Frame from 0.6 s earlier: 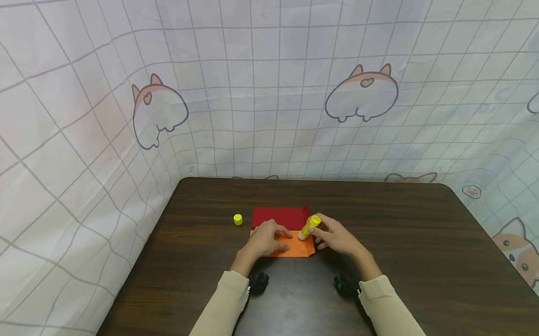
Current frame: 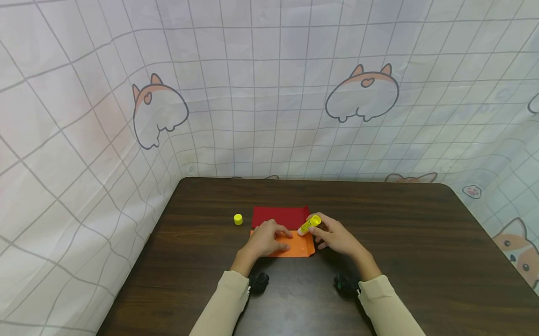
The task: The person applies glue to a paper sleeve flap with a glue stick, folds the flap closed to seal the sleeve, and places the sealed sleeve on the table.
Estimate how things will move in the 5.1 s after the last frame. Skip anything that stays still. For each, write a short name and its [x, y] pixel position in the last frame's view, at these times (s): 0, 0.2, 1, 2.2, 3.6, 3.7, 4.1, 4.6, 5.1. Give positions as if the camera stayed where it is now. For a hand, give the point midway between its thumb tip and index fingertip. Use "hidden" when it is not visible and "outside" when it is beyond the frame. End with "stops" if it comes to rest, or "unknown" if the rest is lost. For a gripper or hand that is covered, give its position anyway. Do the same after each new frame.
yellow glue stick: [309, 225] [309, 225] [308, 231] [308, 240] [307, 231] [307, 231] [307, 228] stops

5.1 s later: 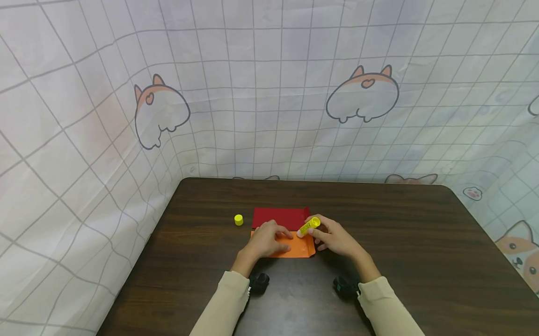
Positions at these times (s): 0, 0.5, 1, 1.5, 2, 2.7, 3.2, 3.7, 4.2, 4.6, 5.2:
yellow glue stick: [308, 227] [308, 233] [307, 238] [307, 241] [308, 242] [311, 241] [314, 236] [321, 227] [328, 219] [332, 217] [335, 217]
right hand: [305, 225] [305, 230] [303, 234] [303, 236] [304, 236] [306, 233] [311, 228] [318, 219] [326, 212] [331, 210] [336, 210]

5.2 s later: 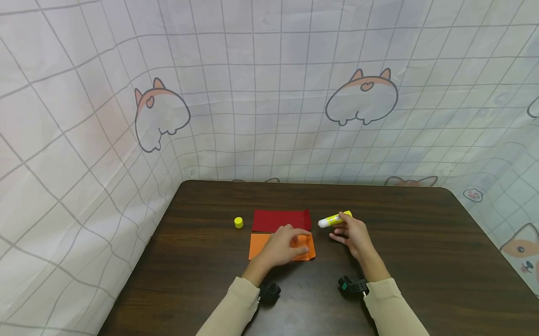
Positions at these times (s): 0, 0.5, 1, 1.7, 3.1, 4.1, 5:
left hand: [308, 240] [310, 241] [311, 240] [305, 242] [300, 250] stops

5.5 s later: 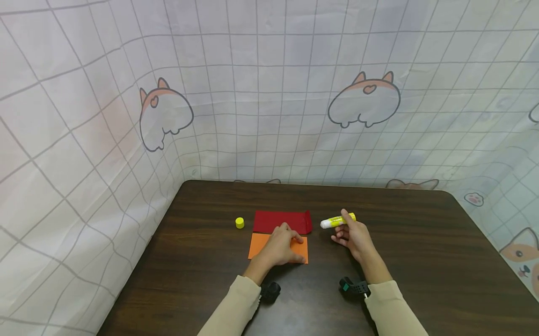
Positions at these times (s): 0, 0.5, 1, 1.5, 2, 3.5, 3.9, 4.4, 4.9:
yellow glue stick: [338, 221] [336, 217] [331, 214] [325, 209] [320, 205] [316, 210] [314, 211] [313, 211] [312, 215]
left hand: [303, 248] [302, 248] [302, 247] [297, 231] [293, 223] [290, 226] stops
right hand: [337, 213] [333, 214] [331, 210] [324, 205] [319, 202] [313, 206] stops

